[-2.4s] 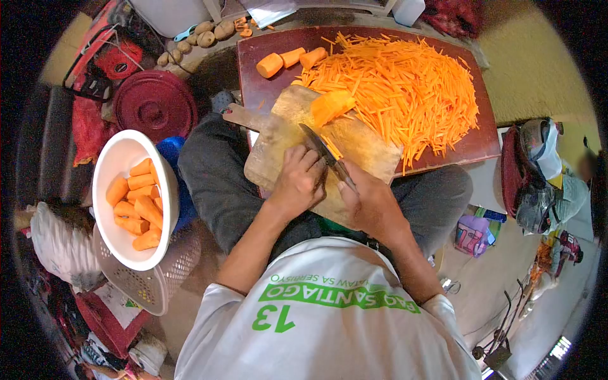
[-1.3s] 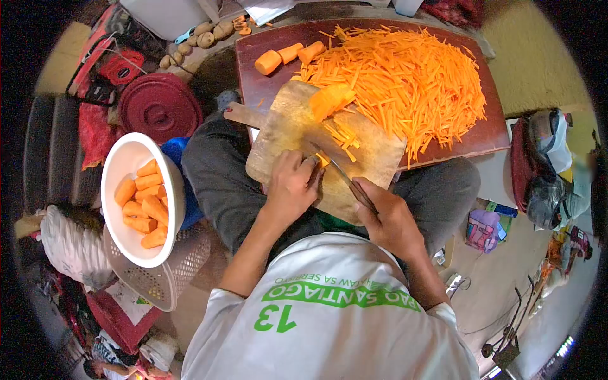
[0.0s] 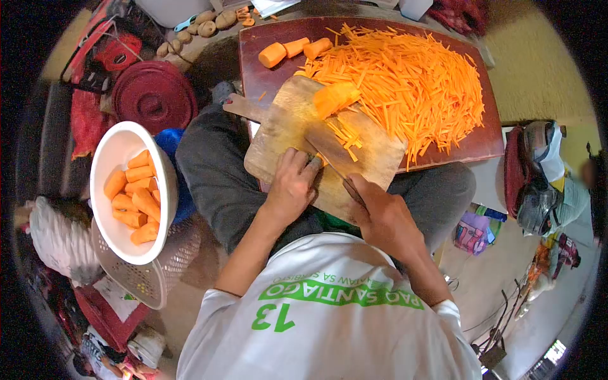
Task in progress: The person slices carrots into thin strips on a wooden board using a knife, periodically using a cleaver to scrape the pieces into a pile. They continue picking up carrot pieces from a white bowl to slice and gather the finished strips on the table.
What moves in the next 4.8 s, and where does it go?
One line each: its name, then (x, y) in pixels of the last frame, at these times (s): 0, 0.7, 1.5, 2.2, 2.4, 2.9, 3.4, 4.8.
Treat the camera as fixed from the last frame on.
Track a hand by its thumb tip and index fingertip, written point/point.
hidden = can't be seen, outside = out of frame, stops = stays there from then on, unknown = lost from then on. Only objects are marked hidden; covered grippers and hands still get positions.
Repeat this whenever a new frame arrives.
broad steel knife with wooden handle: (340, 171) (327, 166) (323, 166) (326, 175) (324, 166) (326, 176) (352, 168) (404, 143)
left hand: (311, 184)/(319, 160) (310, 184)/(316, 164) (309, 185)/(314, 165) (307, 181)/(309, 168) (306, 179)/(308, 164) (308, 177)/(307, 167) (310, 175)/(309, 166) (328, 111)/(328, 91)
right hand: (354, 206)/(351, 179) (343, 195)/(340, 167) (337, 195)/(334, 169) (343, 208)/(340, 183) (340, 197)/(336, 171) (341, 208)/(337, 182) (367, 203)/(367, 181) (413, 169)/(414, 152)

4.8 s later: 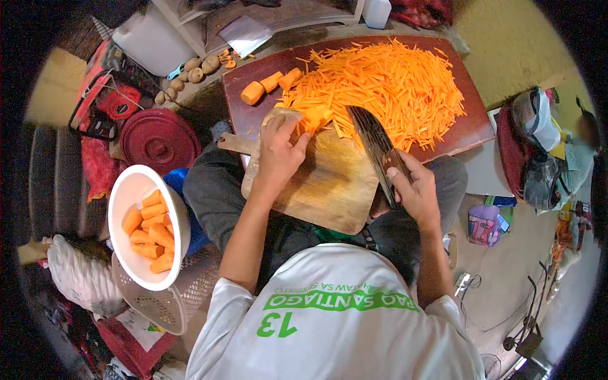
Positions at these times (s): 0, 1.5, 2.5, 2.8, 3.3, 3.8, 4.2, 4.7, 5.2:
broad steel knife with wooden handle: (377, 148) (340, 197) (335, 196) (321, 186) (327, 194) (332, 202) (323, 195) (323, 199) (315, 195)
carrot slice cut into strips: (306, 123) (311, 179) stops
left hand: (304, 135)/(300, 117) (311, 204)/(317, 180) (309, 206)/(316, 182) (309, 205)/(316, 183) (308, 205)/(314, 185) (309, 206)/(313, 184) (306, 205)/(311, 185) stops
right hand: (389, 171)/(389, 155) (352, 226)/(350, 205) (344, 225)/(343, 206) (336, 210)/(335, 190) (339, 221)/(338, 199) (339, 225)/(338, 202) (334, 221)/(332, 197) (332, 222)/(330, 199) (328, 216)/(324, 197)

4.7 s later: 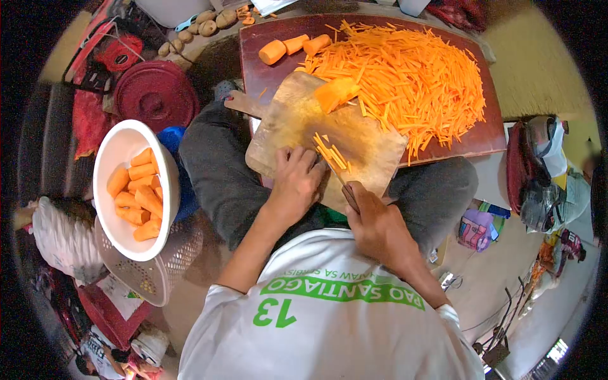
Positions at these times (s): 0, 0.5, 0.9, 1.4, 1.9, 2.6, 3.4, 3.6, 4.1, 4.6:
broad steel knife with wooden handle: (340, 180) (334, 175) (335, 176) (329, 166) (337, 173) (333, 169) (339, 175) (360, 158) (385, 148) (405, 159)
carrot slice cut into strips: (327, 157) (327, 157) (326, 157) (327, 154) (328, 155) (329, 153) (333, 154) (357, 139) (388, 127) hidden
left hand: (319, 181)/(326, 163) (316, 182)/(323, 162) (314, 182)/(321, 166) (316, 181)/(321, 165) (315, 183)/(317, 167) (317, 182)/(319, 166) (302, 158)/(302, 150) (309, 159)/(306, 155) (361, 141)/(358, 128) (394, 136)/(399, 110)
right hand: (347, 207)/(349, 182) (344, 200)/(343, 178) (344, 203)/(344, 183) (343, 194)/(342, 176) (350, 199)/(349, 183) (344, 196)/(344, 179) (352, 202)/(350, 179) (375, 185)/(374, 163) (406, 184)/(405, 157) (406, 186)/(406, 168)

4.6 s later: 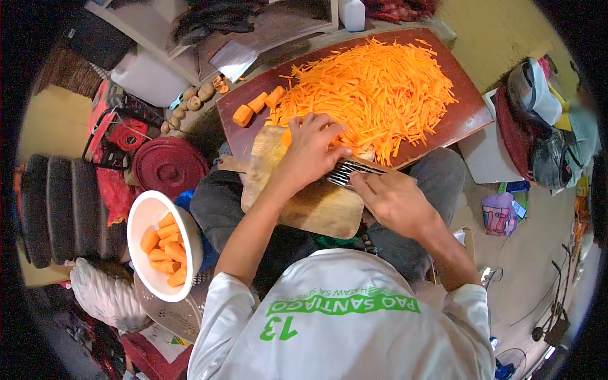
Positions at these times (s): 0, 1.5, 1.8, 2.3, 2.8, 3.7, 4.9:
broad steel knife with wooden handle: (357, 172) (345, 189) (347, 189) (337, 197) (316, 194) (299, 190) (295, 191)
carrot slice cut into strips: hidden (297, 129) (292, 135) (297, 183) (299, 189) (297, 193) (295, 188)
left hand: (348, 155)/(344, 130) (308, 143)/(296, 121) (295, 146)/(286, 130) (295, 180)/(285, 170) (303, 197)/(294, 183) (298, 213)/(301, 193) (297, 213)/(300, 194)
right hand: (365, 196)/(360, 180) (362, 218)/(360, 194) (365, 219)/(362, 194) (352, 221)/(349, 199) (326, 210)/(320, 187) (316, 215)/(311, 189) (313, 215)/(308, 190)

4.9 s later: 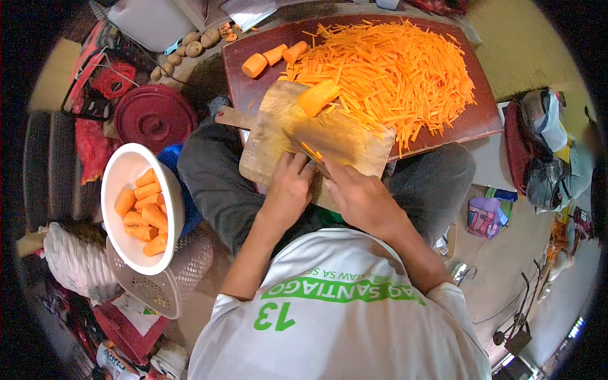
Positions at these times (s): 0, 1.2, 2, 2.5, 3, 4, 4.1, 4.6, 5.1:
broad steel knife with wooden handle: (314, 159) (311, 162) (308, 165) (321, 168) (308, 166) (319, 177) (322, 179) (311, 170) (311, 167)
left hand: (308, 183)/(315, 162) (308, 186)/(313, 169) (306, 188)/(312, 169) (306, 187)/(310, 170) (308, 187)/(310, 170) (306, 188)/(306, 170) stops
right hand: (332, 189)/(329, 160) (331, 191)/(328, 165) (327, 193)/(324, 169) (335, 194)/(331, 170) (329, 191)/(324, 168) (336, 199)/(330, 175) (339, 204)/(332, 179) (328, 195)/(324, 172) (330, 188)/(325, 167)

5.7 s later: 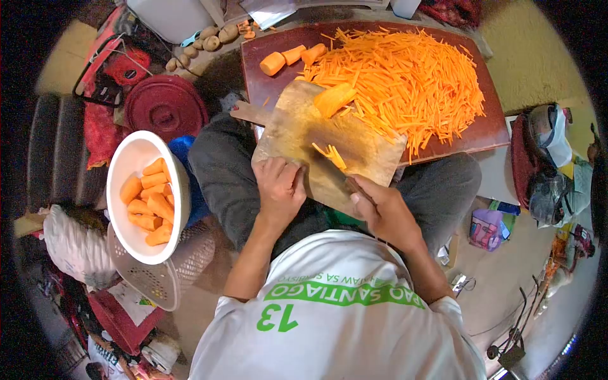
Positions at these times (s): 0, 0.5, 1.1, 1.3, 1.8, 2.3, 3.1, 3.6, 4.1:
broad steel knife with wooden handle: (338, 176) (329, 187) (336, 186) (363, 170) (382, 172) (365, 187) (372, 177) (473, 132) (493, 119)
carrot slice cut into strips: (332, 156) (332, 156) (332, 156) (332, 156) (335, 155) (336, 159) (349, 145) (472, 95) hidden
left hand: (300, 172)/(299, 168) (317, 169)/(317, 140) (318, 140)/(312, 124) (303, 145)/(296, 131) (324, 170)/(330, 145) (329, 169)/(336, 150) (322, 147)/(316, 134) (330, 158)/(326, 142) (330, 158)/(327, 142)
right hand: (355, 198)/(351, 180) (353, 221)/(348, 194) (363, 220)/(357, 197) (384, 198)/(383, 178) (406, 171)/(392, 169) (382, 179)/(372, 188) (403, 169)/(382, 173) (497, 140)/(482, 134) (494, 111)/(495, 109)

